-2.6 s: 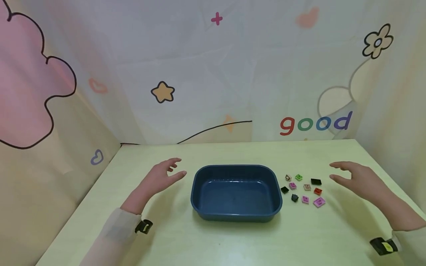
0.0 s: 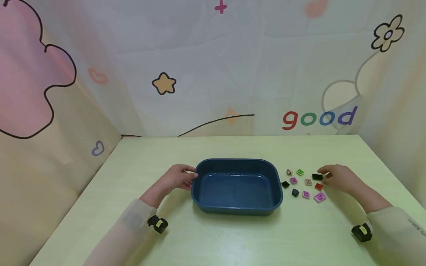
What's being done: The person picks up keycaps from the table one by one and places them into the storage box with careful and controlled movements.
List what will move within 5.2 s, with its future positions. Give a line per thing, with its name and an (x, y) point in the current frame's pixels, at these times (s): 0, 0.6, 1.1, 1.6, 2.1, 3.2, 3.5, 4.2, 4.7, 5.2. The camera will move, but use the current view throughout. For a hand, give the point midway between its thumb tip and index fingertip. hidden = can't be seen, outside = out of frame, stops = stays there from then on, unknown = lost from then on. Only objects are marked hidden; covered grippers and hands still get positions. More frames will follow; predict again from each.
wide black keycap: (317, 177) (317, 176) (317, 177) (318, 176) (321, 173) (328, 148) (322, 141) (306, 136) (292, 132) (274, 133)
right hand: (317, 174) (316, 174) (316, 174) (316, 173) (320, 170) (325, 150) (320, 142) (304, 138) (291, 134) (274, 135)

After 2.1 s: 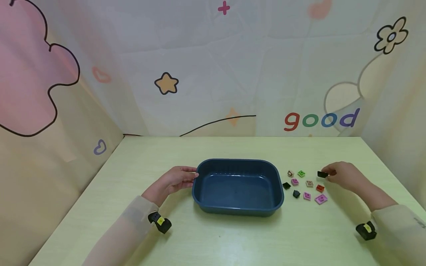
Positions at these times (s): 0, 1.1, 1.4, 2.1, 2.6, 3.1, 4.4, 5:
wide black keycap: (322, 174) (330, 150) (324, 142) (308, 137) (294, 134) (275, 134) (231, 152) (222, 160)
right hand: (321, 172) (327, 151) (322, 144) (306, 139) (293, 135) (275, 136) (234, 152) (224, 158)

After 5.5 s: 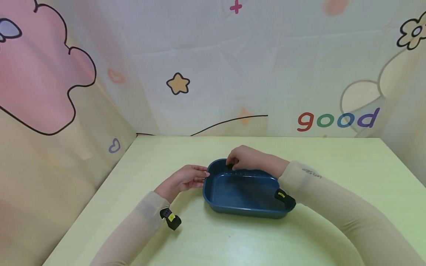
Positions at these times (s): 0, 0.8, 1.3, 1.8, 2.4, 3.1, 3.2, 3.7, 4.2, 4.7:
wide black keycap: (229, 166) (225, 172) (222, 177) (221, 181) stops
right hand: (231, 164) (226, 169) (224, 174) (223, 177) (223, 179) (223, 177) (223, 175) (230, 167) (257, 165) (287, 166)

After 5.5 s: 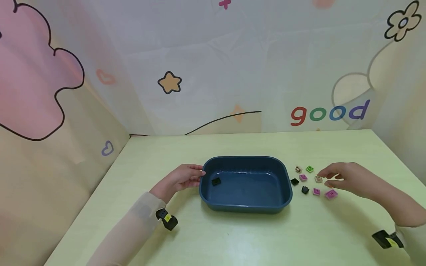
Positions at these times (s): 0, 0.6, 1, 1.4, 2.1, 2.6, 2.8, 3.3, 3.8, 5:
wide pink keycap: (331, 194) (331, 194) (331, 194) (331, 194) (330, 195) (333, 195) (336, 189) (339, 176) (332, 164) (284, 148)
right hand: (316, 178) (328, 179) (331, 187) (328, 188) (327, 188) (330, 188) (334, 186) (337, 175) (330, 164) (283, 149)

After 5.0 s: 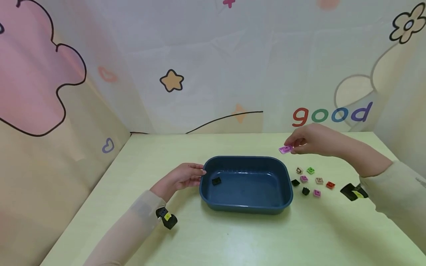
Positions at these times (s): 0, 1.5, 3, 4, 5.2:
wide pink keycap: (286, 149) (249, 152) (229, 177) (229, 186) (230, 187)
right hand: (285, 150) (250, 152) (231, 173) (232, 182) (235, 169)

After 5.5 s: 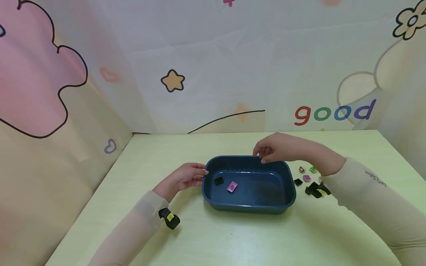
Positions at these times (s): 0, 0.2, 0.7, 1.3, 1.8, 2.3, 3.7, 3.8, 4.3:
red keycap: (334, 183) (334, 183) (334, 183) (334, 183) (334, 183) hidden (342, 174) (341, 171) (324, 159)
right hand: (257, 159) (273, 159) (304, 161) (335, 170) (333, 181) unknown

